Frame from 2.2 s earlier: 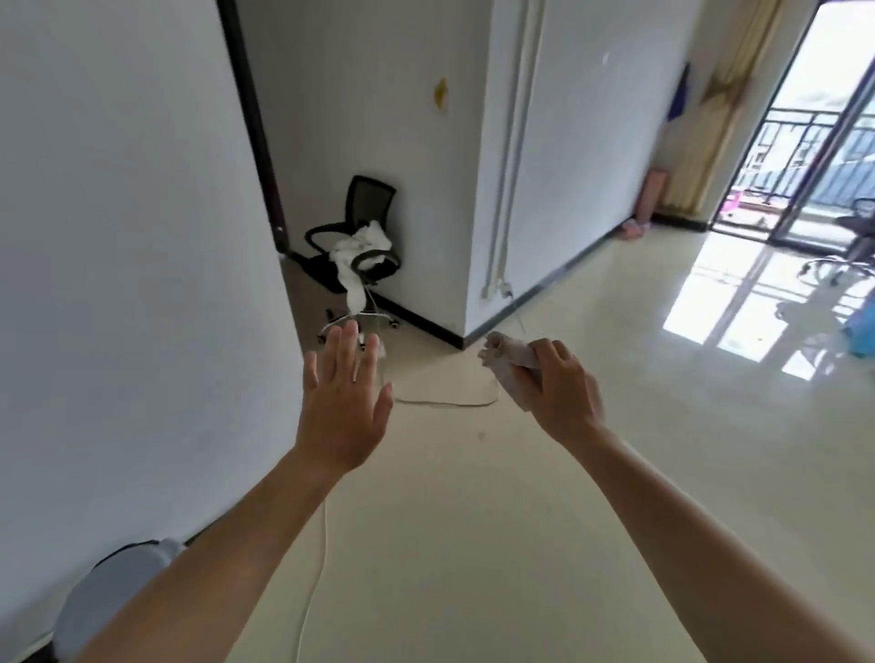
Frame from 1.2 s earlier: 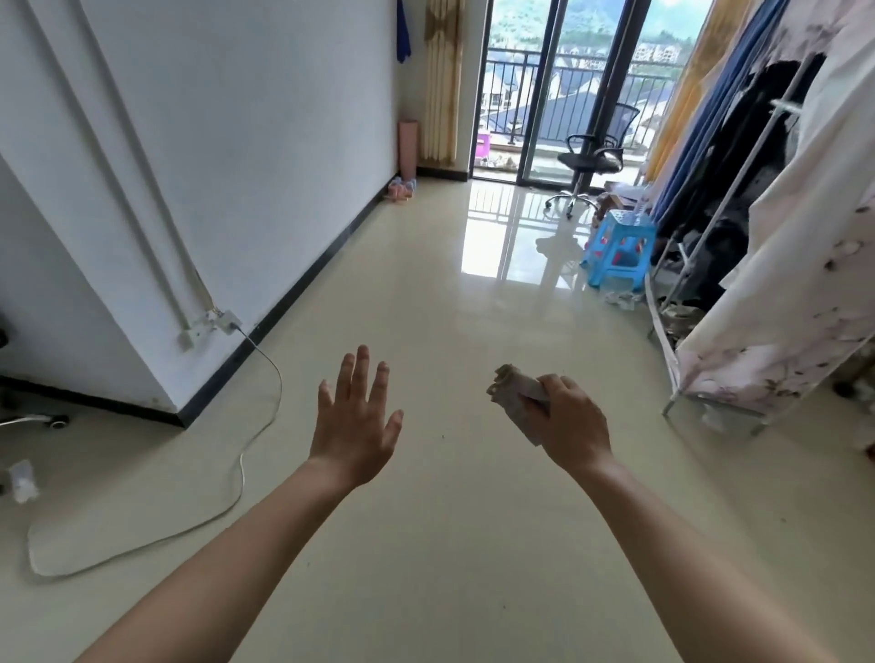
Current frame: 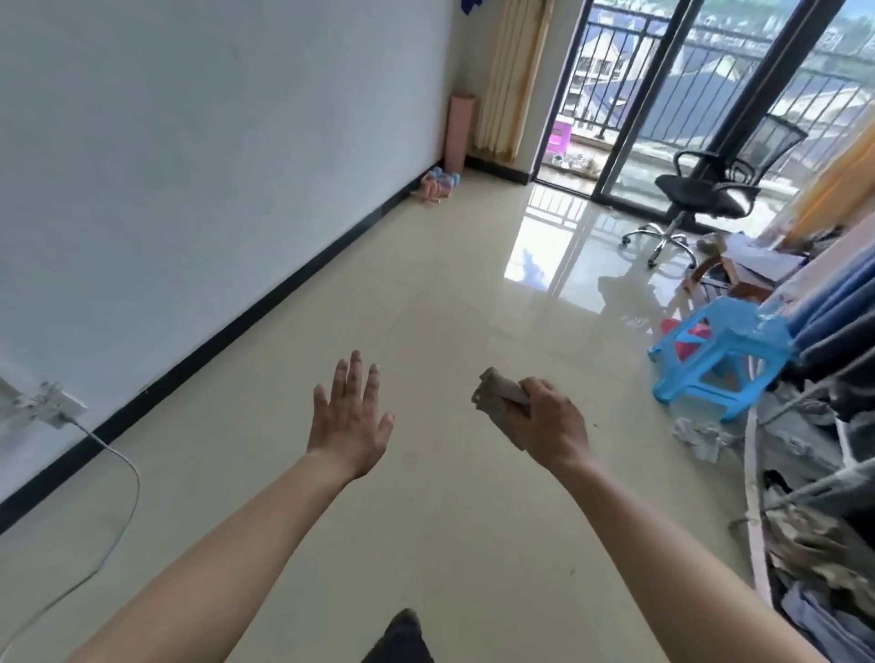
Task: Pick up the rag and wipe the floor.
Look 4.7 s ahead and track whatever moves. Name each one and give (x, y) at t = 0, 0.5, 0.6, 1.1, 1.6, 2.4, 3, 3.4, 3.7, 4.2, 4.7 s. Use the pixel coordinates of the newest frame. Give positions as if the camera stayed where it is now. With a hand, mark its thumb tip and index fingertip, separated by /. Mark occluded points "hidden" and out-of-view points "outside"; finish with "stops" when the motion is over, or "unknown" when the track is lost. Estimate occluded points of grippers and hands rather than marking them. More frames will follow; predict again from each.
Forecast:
grey cleaning rag: (500, 402) (448, 338) (436, 356) (429, 461) (396, 477) (405, 475) (430, 467) (410, 529) (427, 457) (381, 470) (358, 505)
left hand: (389, 408)/(370, 362) (387, 361)/(364, 339) (382, 385)/(359, 366) (398, 495)/(380, 484) (368, 509)/(350, 502) (362, 517)/(342, 512) (362, 517)/(342, 511) (362, 517)/(342, 512) (360, 518)/(342, 511) (339, 523)/(322, 517) (329, 519)/(314, 513)
right hand: (502, 398)/(518, 403) (450, 342)/(459, 342) (439, 359)/(448, 359) (431, 463)/(435, 465) (407, 484)/(397, 474) (402, 490)/(398, 478) (427, 481)/(425, 469) (419, 543)/(405, 537) (423, 466)/(422, 456) (384, 483)/(376, 476) (368, 518)/(354, 516)

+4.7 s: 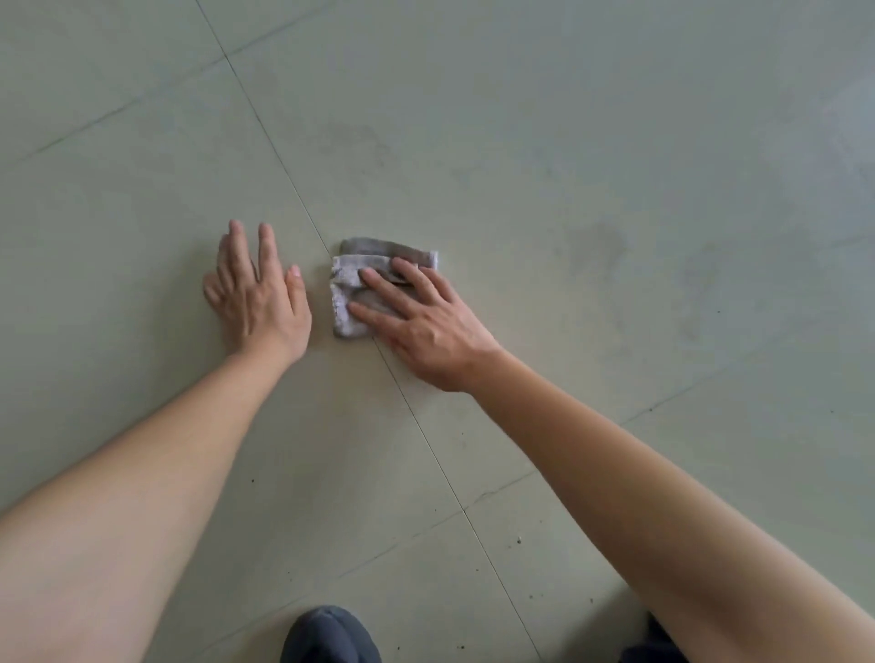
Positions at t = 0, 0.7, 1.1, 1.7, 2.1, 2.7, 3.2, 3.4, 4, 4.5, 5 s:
grey cleaning rag: (381, 286) (380, 198) (341, 149) (263, 75) (478, 39) (506, 220) (545, 301) (654, 276) (767, 327) (594, 261) (524, 200)
left hand: (291, 271)/(263, 232) (270, 193)/(242, 155) (270, 196)/(242, 155) (265, 194)/(240, 159) (266, 192)/(240, 154) (302, 232)/(264, 200) (406, 295)/(385, 247) (446, 308)/(433, 260) (454, 318)/(438, 273) (434, 311)/(413, 263) (391, 224)/(356, 179)
right hand: (389, 336)/(359, 305) (381, 237)/(359, 212) (341, 198)/(319, 170) (257, 115)/(239, 96) (451, 80)/(447, 54) (495, 263)/(479, 229) (543, 345)/(522, 312) (618, 301)/(620, 267) (732, 336)/(752, 308) (578, 291)/(572, 257) (508, 242)/(497, 209)

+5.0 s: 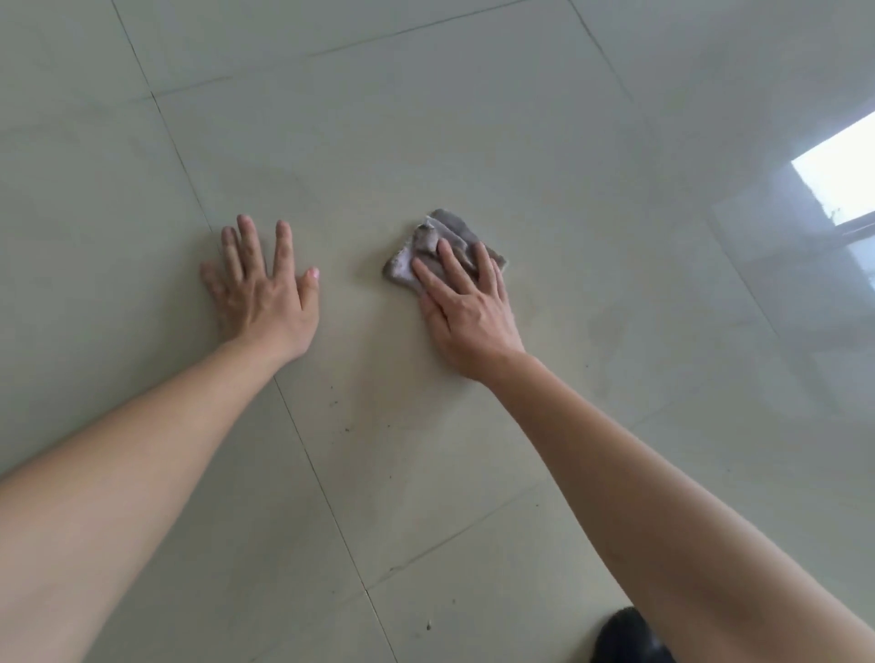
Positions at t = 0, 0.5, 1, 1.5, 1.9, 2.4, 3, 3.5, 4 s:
grey cleaning rag: (442, 256) (362, 138) (454, 39) (410, 38) (415, 133) (617, 254) (750, 331) (763, 294) (619, 203)
left hand: (308, 269)/(275, 223) (291, 233)/(258, 197) (293, 232)/(255, 197) (291, 234)/(255, 196) (290, 232)/(254, 196) (332, 255)/(291, 226) (529, 331)/(509, 285) (530, 332)/(508, 285) (493, 219)/(463, 170)
right hand: (426, 294)/(417, 262) (349, 166)/(346, 141) (430, 61)/(442, 40) (395, 61)/(400, 45) (412, 168)/(404, 145) (602, 277)/(596, 254) (724, 350)/(735, 324) (734, 307)/(748, 286) (621, 231)/(611, 202)

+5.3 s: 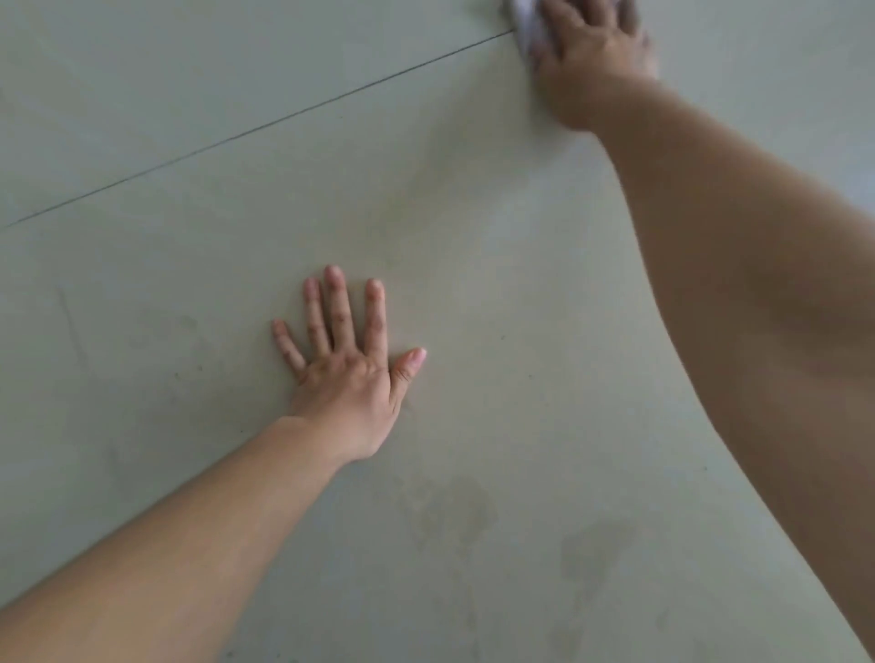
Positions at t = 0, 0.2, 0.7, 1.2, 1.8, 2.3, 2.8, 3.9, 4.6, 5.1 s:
grey cleaning rag: (554, 14) (641, 26) (834, 296) outside outside outside (808, 293) outside (870, 83) outside
left hand: (415, 345)/(357, 280) (413, 344)/(357, 278) (406, 343)/(363, 282) (614, 486)/(629, 407) outside (744, 293)/(747, 227) (679, 258)/(687, 207) (619, 162)/(604, 104) (606, 73)/(575, 27) (604, 82)/(573, 34)
right hand: (542, 44)/(553, 11) (600, 51)/(620, 19) (792, 333)/(807, 286) outside outside outside (782, 346)/(780, 288) outside (827, 121)/(838, 81) (865, 53)/outside

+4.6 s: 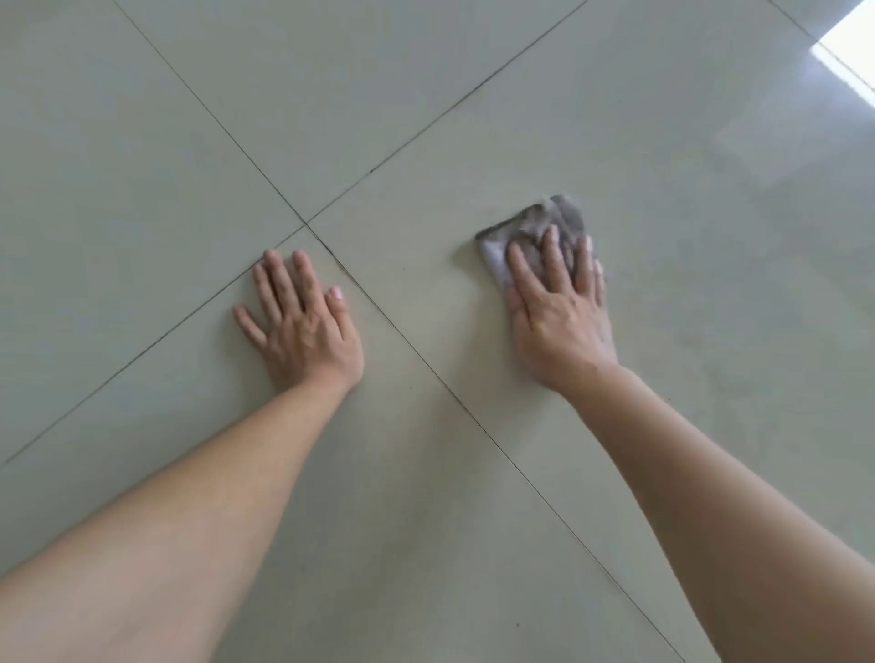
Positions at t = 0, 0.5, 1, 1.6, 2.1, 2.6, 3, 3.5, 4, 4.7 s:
grey cleaning rag: (535, 243) (551, 172) (363, 227) (446, 241) (655, 149) (645, 70) (613, 0) (613, 93) (689, 77) (715, 13)
left hand: (327, 292)/(291, 258) (330, 297)/(293, 262) (326, 296)/(297, 271) (331, 289)/(294, 267) (452, 170)/(403, 136) (533, 254)/(415, 148) (533, 245)/(415, 142) (545, 243)/(422, 144) (633, 202)/(531, 80) (634, 193)/(526, 77)
right hand: (514, 283)/(517, 240) (528, 214)/(538, 171) (371, 278)/(346, 247) (460, 286)/(436, 254) (626, 186)/(631, 151) (614, 102)/(623, 70) (599, 26)/(599, 3) (621, 127)/(608, 93) (673, 109)/(676, 75) (696, 49)/(700, 17)

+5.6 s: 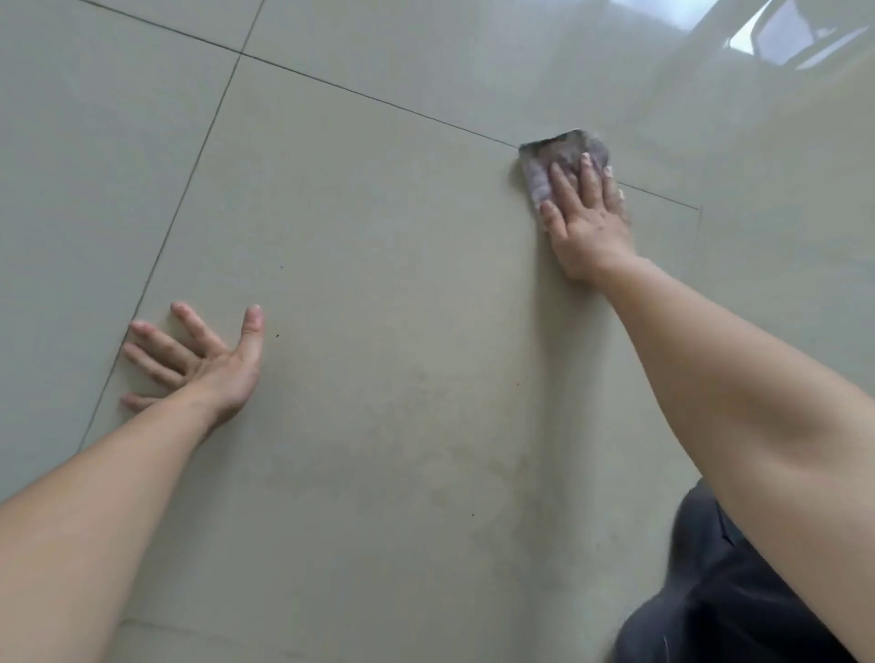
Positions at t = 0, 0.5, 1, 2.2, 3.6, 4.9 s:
grey cleaning rag: (565, 172) (516, 338) (569, 471) (696, 84) (524, 117) outside
left hand: (267, 312)/(188, 308) (290, 315)/(171, 305) (437, 337)/(384, 286) (522, 348)/(423, 283) (437, 158)/(386, 136) (382, 168)/(336, 146)
right hand: (546, 201)/(557, 164) (531, 383)/(512, 341) (558, 532)/(556, 476) (686, 122)/(683, 86) (525, 164)/(492, 144) (572, 10)/outside

